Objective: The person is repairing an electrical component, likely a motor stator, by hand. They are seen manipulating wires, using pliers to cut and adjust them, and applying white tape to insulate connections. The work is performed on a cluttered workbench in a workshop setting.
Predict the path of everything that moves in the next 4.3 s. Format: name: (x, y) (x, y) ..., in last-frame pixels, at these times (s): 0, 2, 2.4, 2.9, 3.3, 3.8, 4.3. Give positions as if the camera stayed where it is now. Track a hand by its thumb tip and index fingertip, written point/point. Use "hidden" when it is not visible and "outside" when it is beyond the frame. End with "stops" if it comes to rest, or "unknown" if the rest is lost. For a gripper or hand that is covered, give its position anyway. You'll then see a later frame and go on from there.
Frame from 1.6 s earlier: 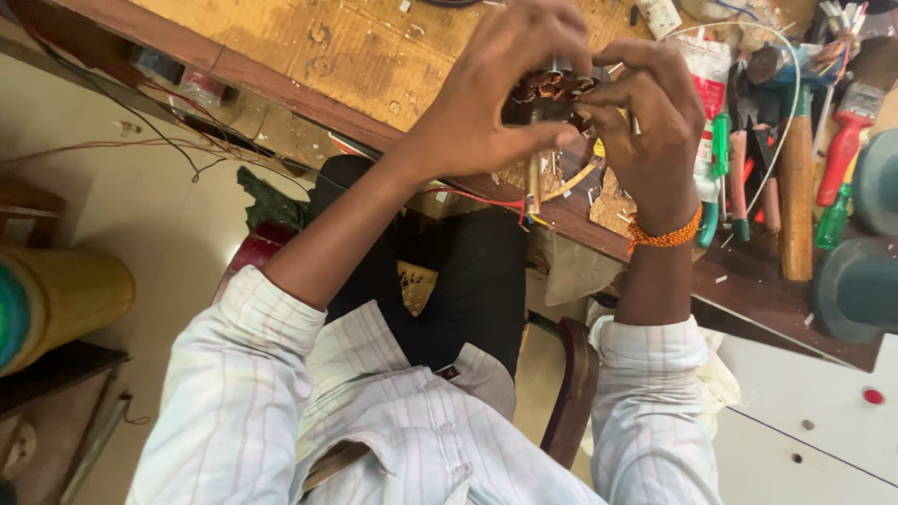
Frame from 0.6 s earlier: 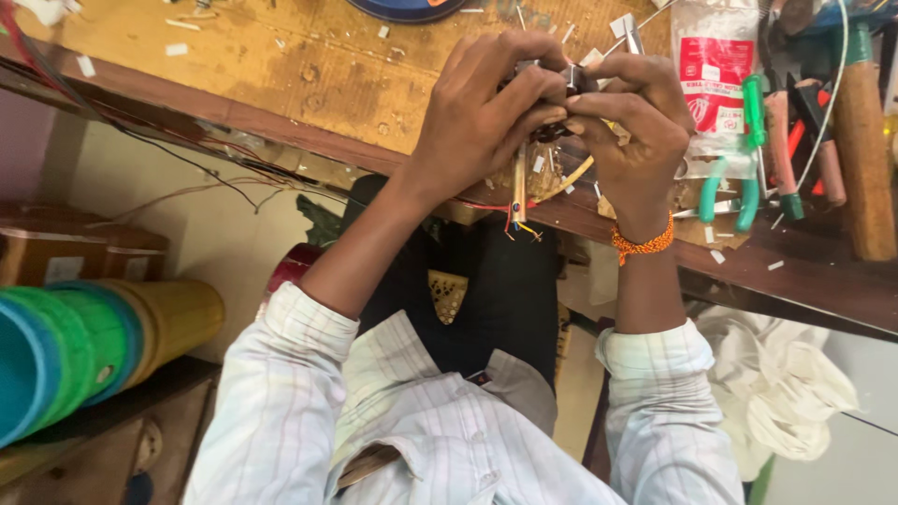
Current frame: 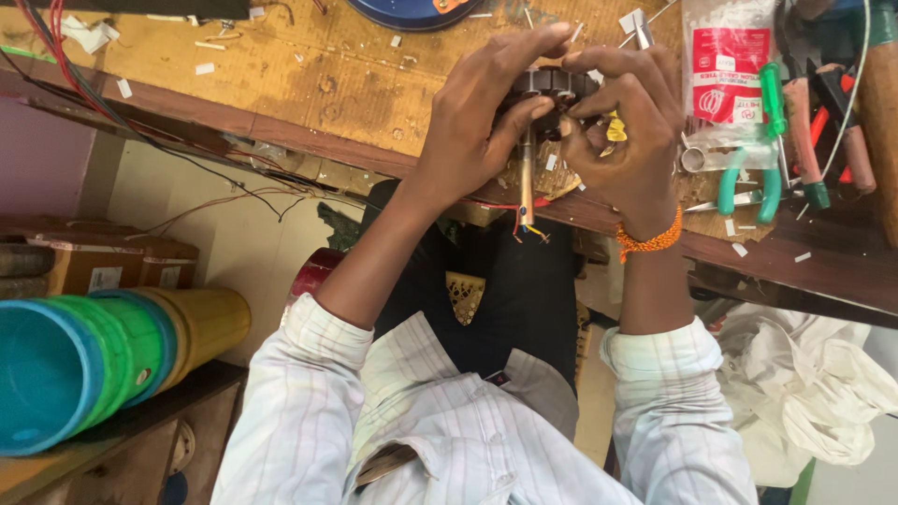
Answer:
copper-wound motor stator with shaft: (547, 98) (532, 116) (536, 120) (530, 121) (537, 126) (504, 115) (524, 114)
left hand: (548, 100)/(551, 35) (513, 123)/(512, 73) (525, 118)/(512, 59) (514, 119)/(493, 57) (528, 118)/(528, 61) (506, 96)/(496, 57) (533, 117)/(526, 45)

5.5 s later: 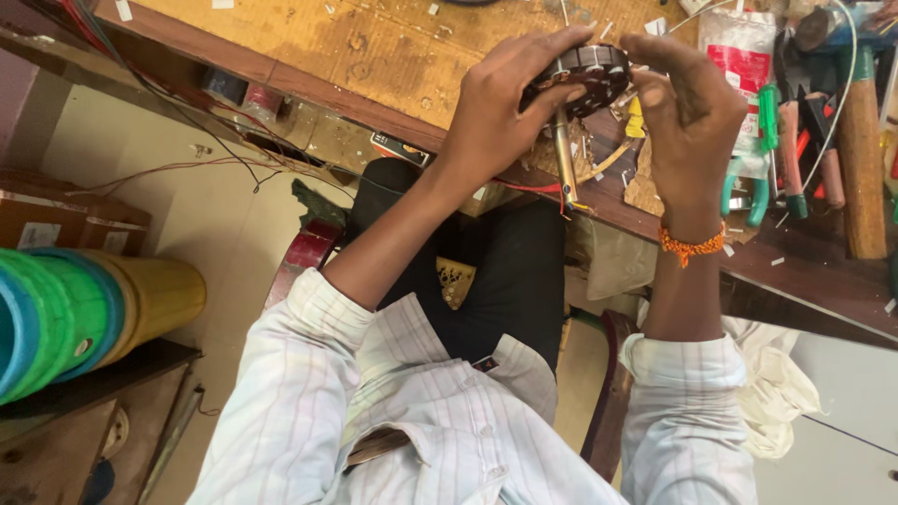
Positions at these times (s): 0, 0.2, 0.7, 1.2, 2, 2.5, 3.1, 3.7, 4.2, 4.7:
copper-wound motor stator with shaft: (578, 81) (580, 84) (582, 87) (582, 86) (573, 95) (582, 94) (581, 69) (539, 106) (581, 105) (541, 52)
left hand: (581, 93)/(585, 25) (581, 96)/(589, 25) (583, 98)/(590, 30) (580, 98)/(589, 32) (579, 113)/(563, 73) (582, 91)/(565, 48) (579, 79)/(557, 31) (535, 110)/(503, 57) (587, 102)/(551, 54) (535, 47)/outside
right hand: (636, 85)/(642, 39) (614, 88)/(633, 36) (601, 91)/(625, 49) (592, 89)/(617, 55) (784, 279)/(763, 266) (696, 265)/(701, 257) (706, 264)/(725, 258) (712, 256)/(742, 250) (718, 263)/(743, 253) outside/(614, 420)

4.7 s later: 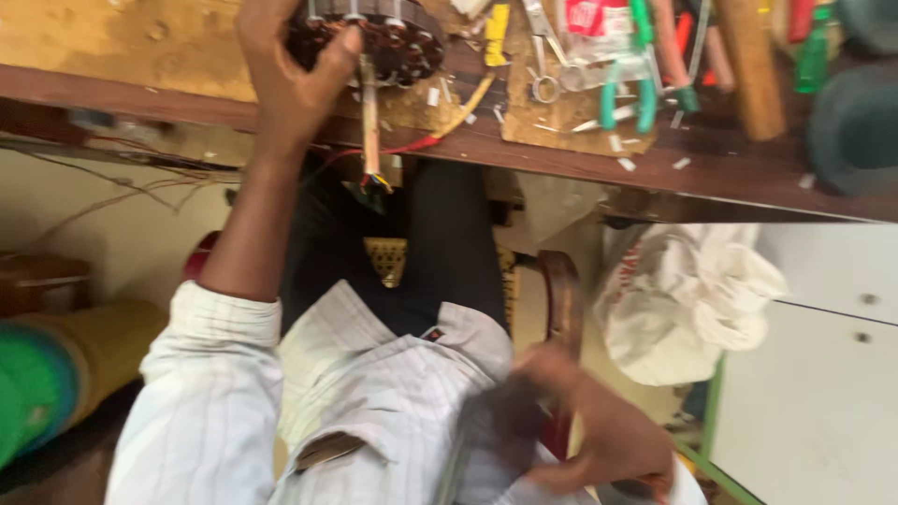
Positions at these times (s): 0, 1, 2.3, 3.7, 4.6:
copper-wound motor stator with shaft: (368, 42) (367, 76) (378, 59) stops
black mobile phone: (491, 435) outside stops
left hand: (356, 39)/outside (380, 79)/(342, 29) (397, 66)/outside (394, 67)/outside (379, 63)/outside
right hand: (539, 472)/(532, 390) (366, 224)/(349, 207) (390, 53)/(396, 2) (408, 49)/outside (395, 46)/outside

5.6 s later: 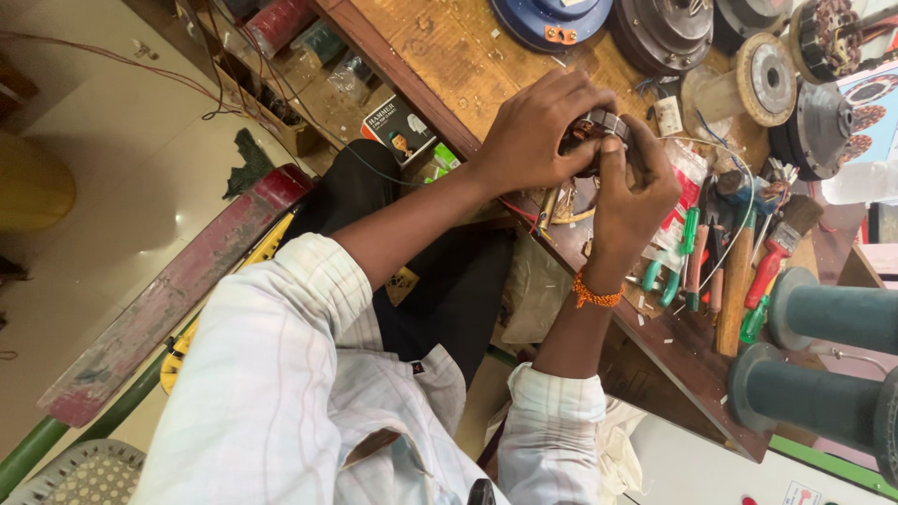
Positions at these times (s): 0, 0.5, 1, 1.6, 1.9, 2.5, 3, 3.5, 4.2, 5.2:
green-handled screwdriver: (688, 236) (689, 232) (691, 230) (765, 240) (674, 214) (655, 208) (636, 214) (640, 218) (661, 204) (690, 217)
left hand: (592, 146)/(606, 95) (599, 149)/(581, 125) unknown
right hand: (610, 140)/(626, 118) (694, 189)/(676, 176) (691, 249)/(712, 235) (777, 257)/(753, 224) (671, 203)/(676, 183) (641, 178)/(647, 169) (620, 178)/(637, 178) (623, 182)/(637, 181) (636, 172)/(656, 176) (663, 220)/(689, 201)

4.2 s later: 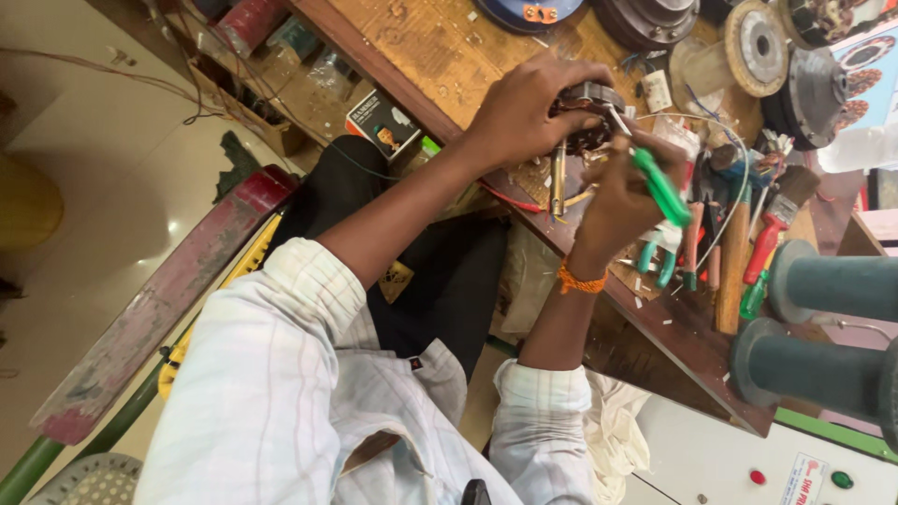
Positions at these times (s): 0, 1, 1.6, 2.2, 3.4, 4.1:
green-handled screwdriver: (652, 174) (684, 186) (713, 184) (698, 143) (702, 188) (711, 210)
left hand: (593, 124)/(603, 75) (582, 129)/(606, 78) (590, 119)/(610, 75) (586, 118)/(602, 75) (594, 112)/(617, 67) (592, 110)/(622, 67)
right hand: (624, 142)/(645, 145) (654, 190)/(680, 168) (687, 178)/(707, 167) (668, 129)/(690, 118) (666, 160)/(704, 150) (679, 189)/(673, 190)

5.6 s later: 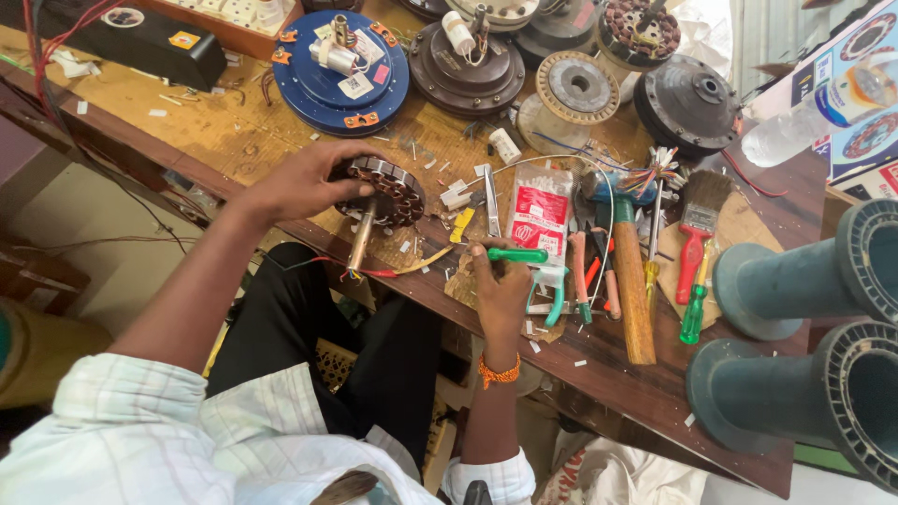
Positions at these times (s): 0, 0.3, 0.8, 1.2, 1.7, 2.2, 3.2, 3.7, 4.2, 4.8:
green-handled screwdriver: (502, 252) (499, 251) (491, 252) (488, 249) (483, 249) (481, 253) (482, 250) (487, 245) (488, 246) (495, 247)
left hand: (369, 193)/(386, 159) (362, 200)/(376, 165) (360, 204)/(368, 165) (361, 204)/(371, 166) (364, 202)/(372, 164) (369, 209)/(373, 171) (374, 211)/(375, 173) (378, 214)/(377, 173) (384, 217)/(384, 173) (387, 213)/(384, 169)
right hand: (475, 245)/(479, 245) (473, 245)/(475, 245) (463, 247)/(469, 244) (460, 245)/(466, 241) (454, 246)/(460, 240) (452, 249)/(457, 242) (455, 248)/(461, 241) (458, 245)/(462, 238) (461, 246)/(465, 239) (467, 247)/(472, 240)

